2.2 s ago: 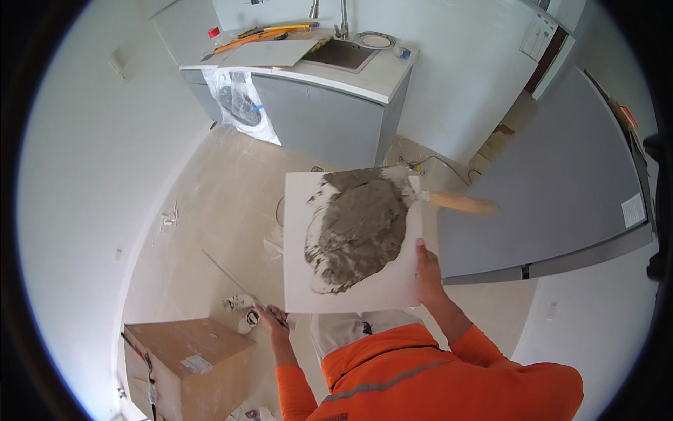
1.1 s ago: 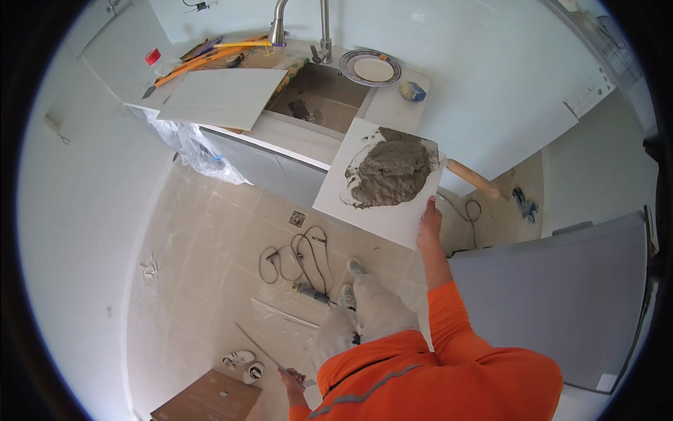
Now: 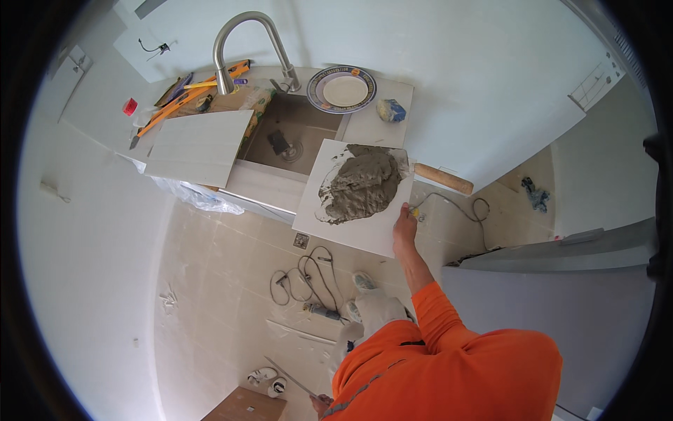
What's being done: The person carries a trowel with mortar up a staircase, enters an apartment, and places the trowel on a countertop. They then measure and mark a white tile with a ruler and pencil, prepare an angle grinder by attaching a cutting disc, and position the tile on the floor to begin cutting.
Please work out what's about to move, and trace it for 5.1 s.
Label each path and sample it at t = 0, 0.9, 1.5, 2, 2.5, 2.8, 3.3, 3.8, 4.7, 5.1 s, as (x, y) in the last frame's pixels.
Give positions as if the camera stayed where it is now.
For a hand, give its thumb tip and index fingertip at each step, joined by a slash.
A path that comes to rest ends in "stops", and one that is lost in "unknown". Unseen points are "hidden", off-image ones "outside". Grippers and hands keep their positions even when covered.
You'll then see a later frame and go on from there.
square white tile with mortar and trowel: (353, 197) (345, 202) (381, 193) stops
metal try square ruler: (296, 381) (296, 386) (296, 389) (249, 406) (131, 316) (103, 217) (109, 162) (123, 149) (139, 122) (147, 121)
left hand: (306, 392)/(323, 396) (310, 345)/(324, 356) (325, 397)/(340, 397) (283, 404)/(293, 396) (176, 321)/(183, 319) (134, 230)/(140, 232) (130, 206)/(130, 199) (133, 193)/(135, 186) (142, 165)/(145, 151) (144, 161)/(151, 147)
right hand: (407, 203)/(394, 221) (396, 208)/(397, 220) (414, 267)/(410, 278) (325, 325)/(332, 320) (189, 327)/(191, 319) (146, 237)/(152, 236) (130, 191)/(134, 195) (138, 181)/(141, 185) (148, 154)/(151, 162) (155, 151)/(159, 159)

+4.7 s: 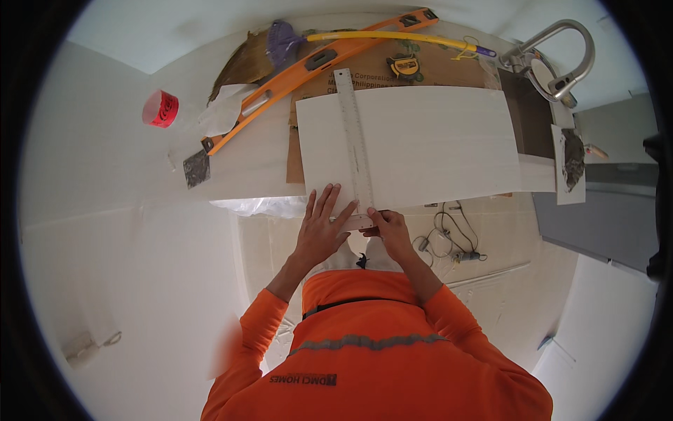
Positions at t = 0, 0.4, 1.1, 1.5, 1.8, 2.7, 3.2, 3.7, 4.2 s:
metal try square ruler: (355, 147) (349, 139) (349, 182) stops
yellow pencil: hidden hidden hidden outside outside outside outside outside (432, 398)
left hand: (348, 235)/(355, 206) (337, 224)/(350, 192) (378, 223)/(384, 203) (540, 299)/(538, 287) (490, 341)/(483, 339) (464, 371)/(460, 367) (464, 384)/(461, 380) (369, 404)/(369, 403) (330, 381)/(331, 377)
right hand: (373, 209)/(366, 219) (368, 194)/(361, 204) (420, 235)/(406, 223) (408, 325)/(397, 328) (383, 358)/(368, 354) outside outside outside (426, 407)/(427, 405)

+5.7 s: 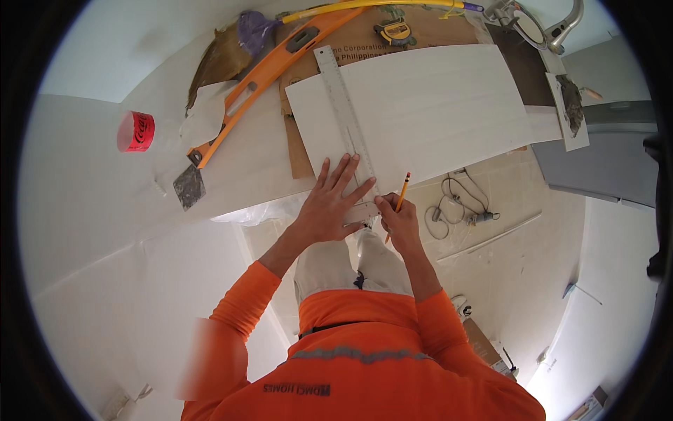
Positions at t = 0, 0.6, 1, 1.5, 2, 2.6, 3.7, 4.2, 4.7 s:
metal try square ruler: (348, 128) (356, 119) (363, 122) (362, 115) (368, 111) (370, 113) (377, 113) (370, 114) (374, 124)
yellow pencil: (399, 206) (399, 196) (405, 200) (405, 195) (412, 194) (414, 194) (416, 194) (412, 191) (445, 161)
left hand: (362, 224)/(375, 177) (367, 219)/(376, 167) (366, 215)/(379, 166) (367, 212)/(381, 163) unknown
right hand: (376, 194)/(375, 206) (382, 190)/(383, 201) (388, 187)/(391, 202) (388, 183)/(390, 197) (394, 183)/(398, 198) (396, 183)/(398, 196) (397, 185)/(399, 196) (396, 182)/(396, 194) (442, 147)/(425, 159)

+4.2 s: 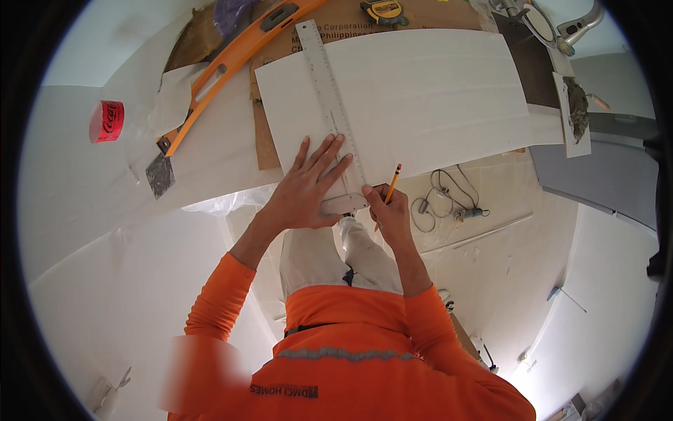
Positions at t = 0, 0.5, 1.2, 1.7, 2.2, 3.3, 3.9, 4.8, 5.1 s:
metal try square ruler: (332, 109) (332, 121) (331, 116) (326, 113) (329, 110) (339, 118) (339, 118) (340, 118) (343, 124)
yellow pencil: (388, 197) (427, 170) (363, 78) (352, 87) (360, 100) (382, 189) (409, 237) (342, 71) (388, 205)
right hand: (368, 187)/(367, 200) (422, 154)/(400, 166) (345, 68)/(344, 65) (333, 68)/(336, 65) (342, 87)/(342, 83) (368, 168)/(368, 159) (390, 221)/(393, 214) (336, 59)/(337, 56) (373, 188)/(376, 181)

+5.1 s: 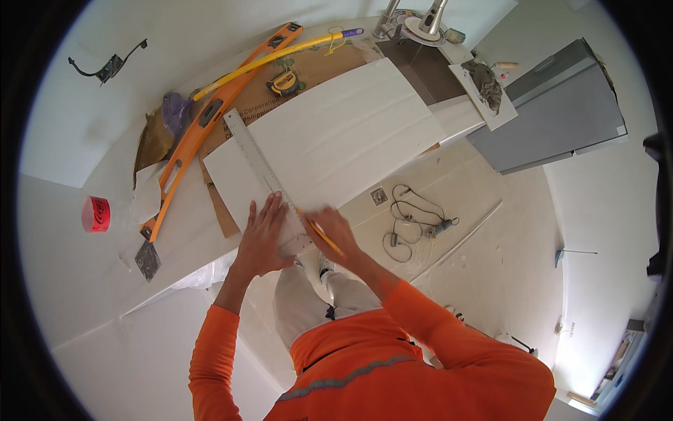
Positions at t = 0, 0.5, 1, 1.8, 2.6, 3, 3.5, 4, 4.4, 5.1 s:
metal try square ruler: (267, 180) (269, 184) (276, 186) (192, 195) (175, 154) (175, 149) (171, 159) (178, 167) stops
yellow pencil: (322, 234) (331, 241) (333, 240) (222, 261) hidden hidden hidden hidden hidden hidden
right hand: (306, 224)/(306, 218) (326, 255)/(330, 259) (317, 249)/(328, 257) (211, 275)/(220, 279) (181, 216)/(185, 195) (177, 226)/(184, 202) (231, 266)/(239, 260) (368, 319)/(366, 317) (390, 355)/(388, 357) (390, 351)/(385, 351)

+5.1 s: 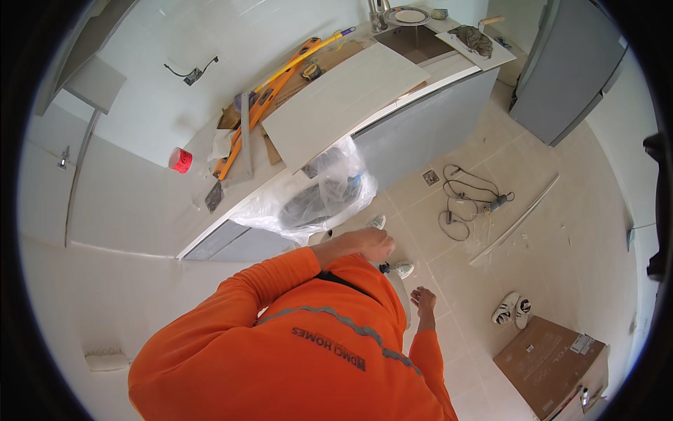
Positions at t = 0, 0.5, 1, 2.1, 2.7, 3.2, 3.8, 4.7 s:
corded angle grinder: (498, 202) (498, 202) (498, 202) (498, 202) (492, 202) (494, 185) (513, 104) (510, 133)
left hand: (387, 255)/(380, 255) (401, 225)/(396, 227) (410, 170)/(411, 173) (476, 189)/(473, 185) (480, 183)/(476, 178) (515, 138)/(509, 145) (550, 83)/(540, 63) (553, 107)/(550, 93)
right hand: (420, 286)/(415, 288) (430, 270)/(426, 271) (439, 228)/(437, 236) (509, 197)/(510, 194) (497, 187)/(497, 183) (512, 144)/(507, 153) (560, 92)/(564, 82) (568, 113)/(564, 119)

